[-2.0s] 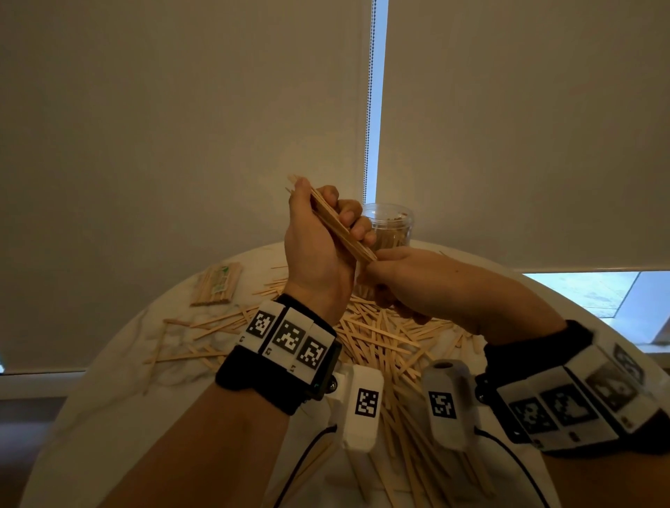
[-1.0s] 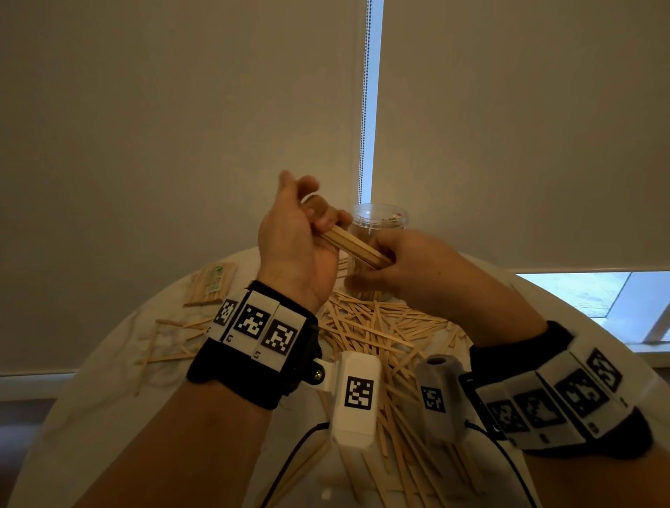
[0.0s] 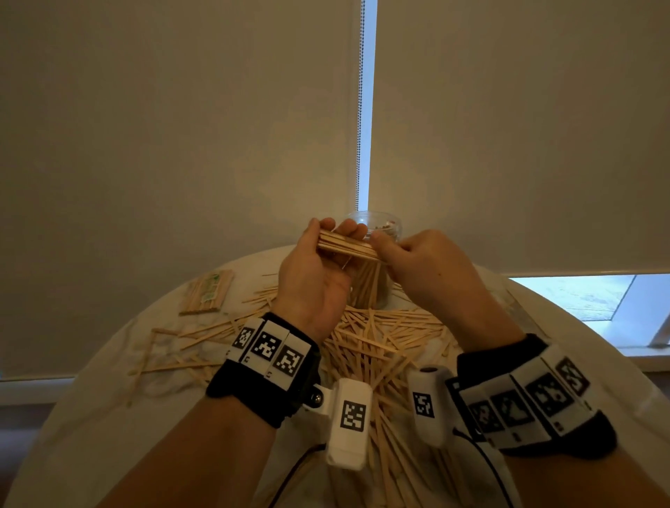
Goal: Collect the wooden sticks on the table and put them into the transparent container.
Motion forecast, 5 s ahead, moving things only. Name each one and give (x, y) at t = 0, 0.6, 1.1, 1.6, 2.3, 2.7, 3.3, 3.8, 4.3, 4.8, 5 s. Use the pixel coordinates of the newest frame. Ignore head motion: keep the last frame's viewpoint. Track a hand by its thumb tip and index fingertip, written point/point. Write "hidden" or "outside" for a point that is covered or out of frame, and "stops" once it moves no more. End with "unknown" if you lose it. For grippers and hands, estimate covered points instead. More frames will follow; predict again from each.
bundle of wooden sticks: (354, 248) (374, 228) (380, 244) hidden hidden hidden hidden hidden hidden hidden hidden
bundle of wooden sticks: hidden hidden hidden hidden (380, 400) (403, 416) (421, 375) (405, 339) (269, 317) (200, 319) (247, 314)
left hand: (315, 221)/(336, 222) (398, 250)/(344, 217) (378, 260)/(346, 224) (370, 287)/(332, 262) (280, 469)/(263, 415) (268, 453)/(260, 419) (265, 444)/(255, 423) (294, 309)/(280, 350) (286, 283)/(302, 305) (193, 265)/(212, 297) (246, 264)/(278, 302)
right hand: (373, 228)/(388, 278) (365, 208)/(394, 210) (369, 224)/(369, 225) (380, 219)/(386, 228) (355, 412)/(379, 392) (399, 413)/(408, 416) (411, 380)/(409, 392) (397, 347)/(383, 326) (285, 374)/(276, 325) (328, 359)/(322, 351) (304, 319)/(307, 317)

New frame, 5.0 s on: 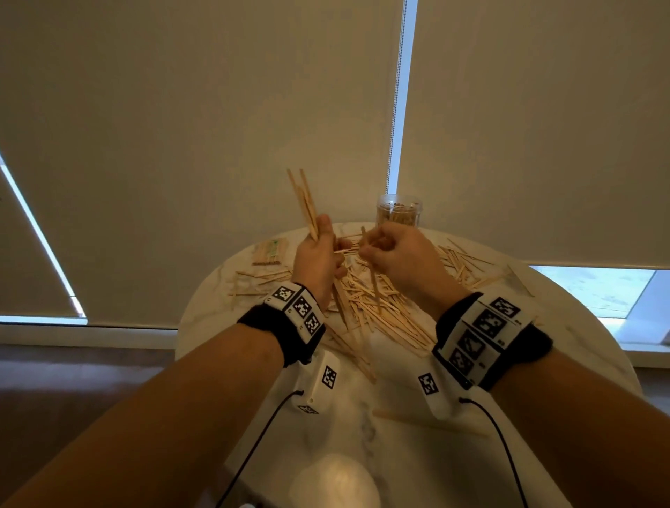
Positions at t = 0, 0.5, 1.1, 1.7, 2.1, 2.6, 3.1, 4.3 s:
bundle of wooden sticks: (321, 246) (330, 223) (263, 235) (328, 250) (399, 261) (352, 276) (351, 237) (373, 257)
left hand: (323, 215)/(340, 240) (332, 196)/(346, 218) (258, 205)/(277, 224) (338, 226)/(346, 252) (420, 273)/(402, 292) (324, 174)/(347, 223) (332, 189)/(356, 224) (343, 204)/(356, 223)
right hand: (359, 246)/(360, 245) (353, 302)/(354, 281) (398, 280)/(398, 299) (366, 271)/(355, 275) (402, 180)/(387, 192) (355, 272)/(362, 268) (351, 281)/(350, 268) (364, 292)/(383, 293)

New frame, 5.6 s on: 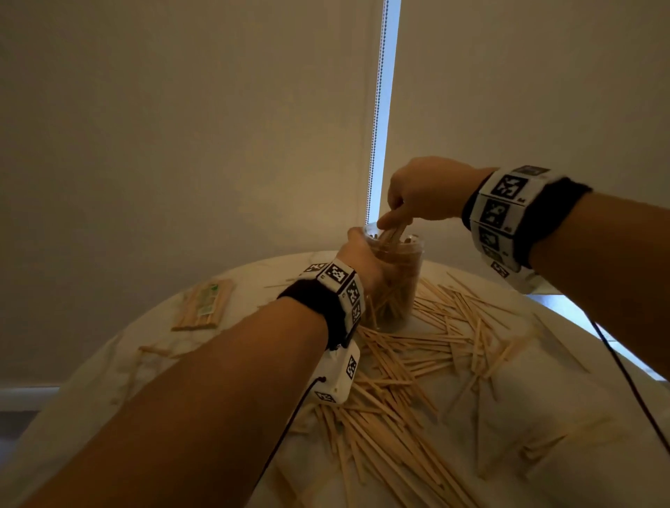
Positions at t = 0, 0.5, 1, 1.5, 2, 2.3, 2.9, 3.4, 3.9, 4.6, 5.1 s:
bundle of wooden sticks: (394, 233) (395, 244) (390, 260) hidden hidden hidden hidden hidden hidden hidden hidden
bundle of wooden sticks: hidden hidden hidden hidden (406, 468) (428, 477) outside outside (477, 437) (282, 373) (294, 374)
left hand: (402, 266)/(365, 235) (403, 274)/(368, 237) (403, 275)/(366, 241) (352, 306)/(327, 321) outside outside/(239, 499) outside outside/(333, 480) (359, 372)/(336, 401) (288, 291)/(297, 300) (312, 300)/(329, 365)
right hand: (379, 221)/(412, 220) (377, 234)/(396, 221) (371, 228)/(385, 242) (392, 324)/(416, 341) (386, 466)/(415, 474) (400, 487)/(447, 504) outside outside (464, 414)/(455, 423) (310, 469)/(288, 402) outside

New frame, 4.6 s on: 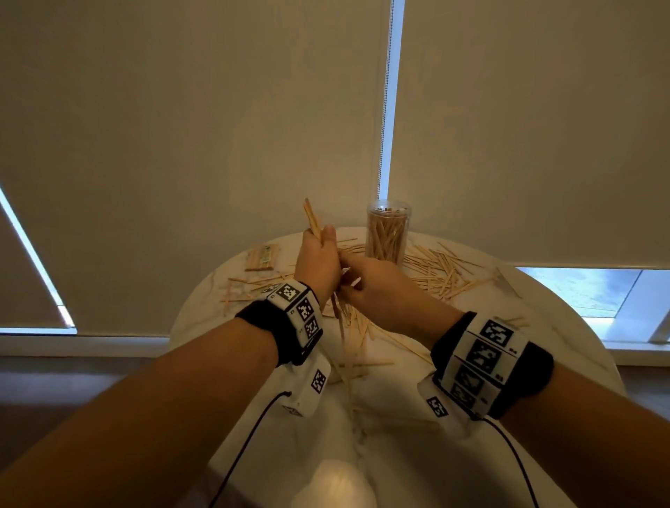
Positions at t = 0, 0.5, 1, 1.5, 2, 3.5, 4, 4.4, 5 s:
bundle of wooden sticks: (325, 257) (331, 247) (311, 347) (350, 333) (340, 325) (344, 359) (347, 372) (326, 328) (355, 245)
left hand: (327, 223)/(330, 231) (338, 221)/(345, 249) (360, 356)/(323, 354) (356, 353)/(346, 342) (341, 340)/(331, 333) (336, 386)/(344, 373) (338, 384)/(338, 372) (342, 327)/(333, 341) (366, 228)/(377, 249)
right hand: (338, 283)/(329, 263) (334, 313)/(334, 327) (407, 431)/(397, 416) (416, 409)/(420, 401) (467, 321)/(471, 319) (383, 343)/(416, 340) (406, 352)/(418, 342) (436, 360)/(441, 358) (391, 245)/(387, 256)

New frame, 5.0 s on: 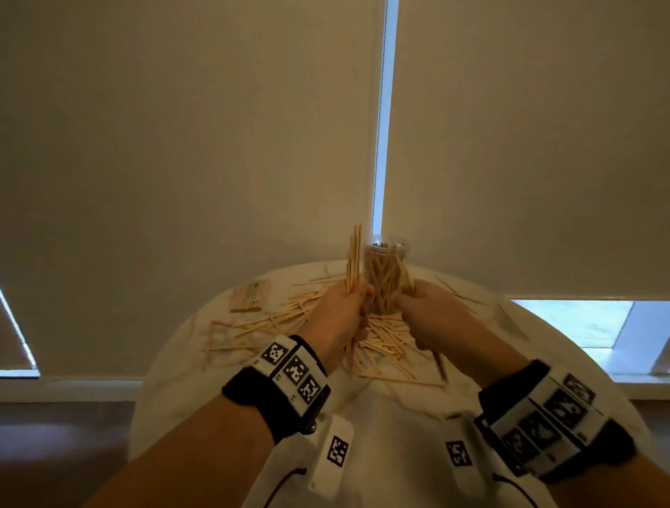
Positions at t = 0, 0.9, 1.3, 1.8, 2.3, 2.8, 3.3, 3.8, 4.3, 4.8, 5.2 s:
bundle of wooden sticks: (352, 291) (333, 227) (406, 275) (350, 246) (363, 248) (378, 261) (376, 257) (387, 269) (376, 262) (417, 261) (402, 231)
left hand: (365, 273)/(377, 295) (342, 203)/(347, 229) (426, 285)/(415, 295) (348, 218)/(353, 226) (353, 212)/(354, 216) (360, 223)/(385, 236) (365, 232)/(358, 247) (389, 238)/(387, 266) (367, 239)/(369, 269) (357, 256)/(369, 272) (413, 258)/(356, 236)
right hand: (392, 292)/(388, 304) (354, 275)/(348, 286) (399, 215)/(384, 226) (350, 305)/(348, 286) (364, 267)/(371, 287) (379, 275)/(388, 281) (386, 264)/(388, 252) (399, 271)/(408, 277) (390, 231)/(394, 260) (443, 236)/(448, 267) (411, 200)/(422, 214)

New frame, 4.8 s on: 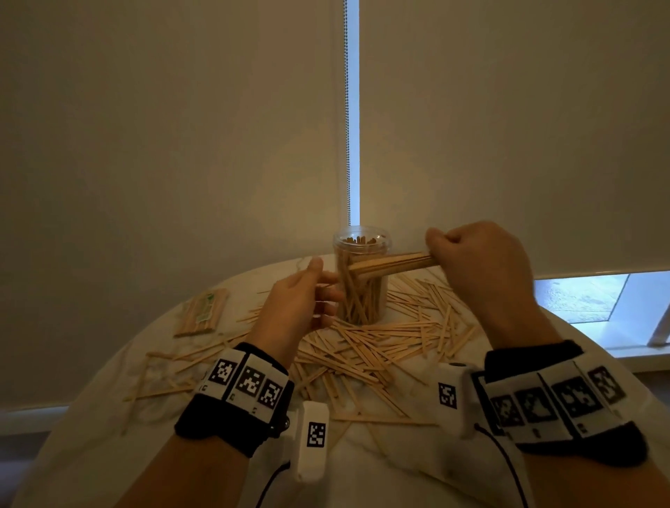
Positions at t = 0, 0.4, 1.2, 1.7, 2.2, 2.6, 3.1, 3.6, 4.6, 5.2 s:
bundle of wooden sticks: (400, 263) (381, 221) (362, 255) hidden hidden hidden hidden hidden hidden hidden
bundle of wooden sticks: hidden hidden hidden hidden hidden (372, 378) (370, 399) (370, 398) (383, 311) (303, 307)
left hand: (321, 261)/(339, 279) (396, 256)/(325, 231) (385, 267)/(339, 237) (381, 268)/(335, 239) (325, 341)/(287, 336) (258, 448)/(244, 415) (194, 454)/(212, 418) (282, 407)/(294, 379) (300, 294)/(311, 301) (283, 269)/(302, 281)
right hand: (433, 227)/(442, 269) (389, 181)/(404, 197) (348, 229)/(350, 232) (346, 221)/(355, 239) (322, 381)/(363, 365) (361, 389)/(383, 386) (362, 416)/(384, 406) (366, 417)/(386, 415) (370, 306)/(363, 320) (316, 328)/(312, 330)

